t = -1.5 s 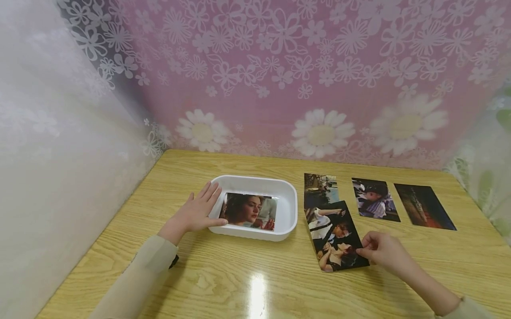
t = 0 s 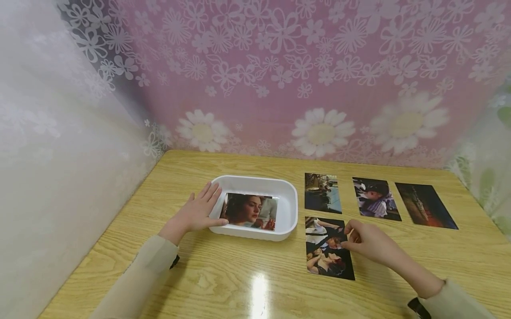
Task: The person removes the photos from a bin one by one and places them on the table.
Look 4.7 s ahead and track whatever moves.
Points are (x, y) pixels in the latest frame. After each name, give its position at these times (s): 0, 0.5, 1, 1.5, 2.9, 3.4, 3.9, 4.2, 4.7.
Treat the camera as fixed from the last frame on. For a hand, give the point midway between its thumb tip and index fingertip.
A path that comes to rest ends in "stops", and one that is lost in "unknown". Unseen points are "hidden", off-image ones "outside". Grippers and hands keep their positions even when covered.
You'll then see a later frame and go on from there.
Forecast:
photo of a woman's face: (249, 211) (249, 211) (249, 211) (249, 211) (251, 211) (252, 209) (254, 209) (257, 206) (281, 184)
right hand: (346, 240) (320, 217) (288, 207) (270, 206) (266, 212) (263, 207) (269, 196) (272, 193) (304, 178)

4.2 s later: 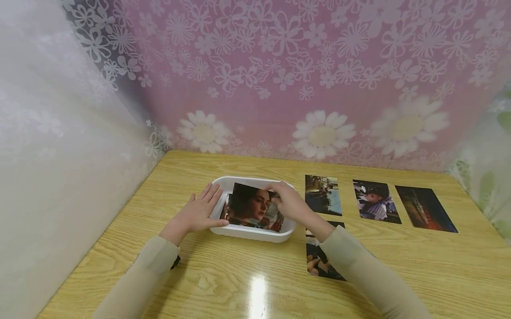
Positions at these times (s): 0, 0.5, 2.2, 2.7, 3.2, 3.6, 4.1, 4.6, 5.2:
photo of a woman's face: (258, 206) (282, 185) hidden hidden (390, 256) stops
right hand: (273, 194) (305, 179) unknown

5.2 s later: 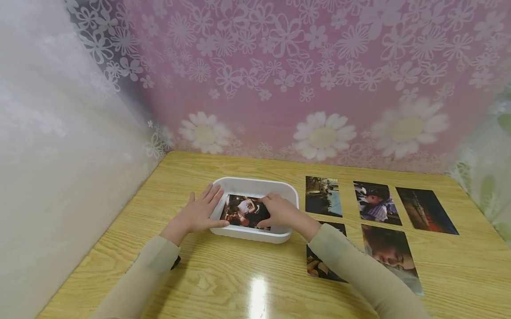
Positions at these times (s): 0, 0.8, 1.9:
right hand: (264, 212) (266, 213) (269, 199)

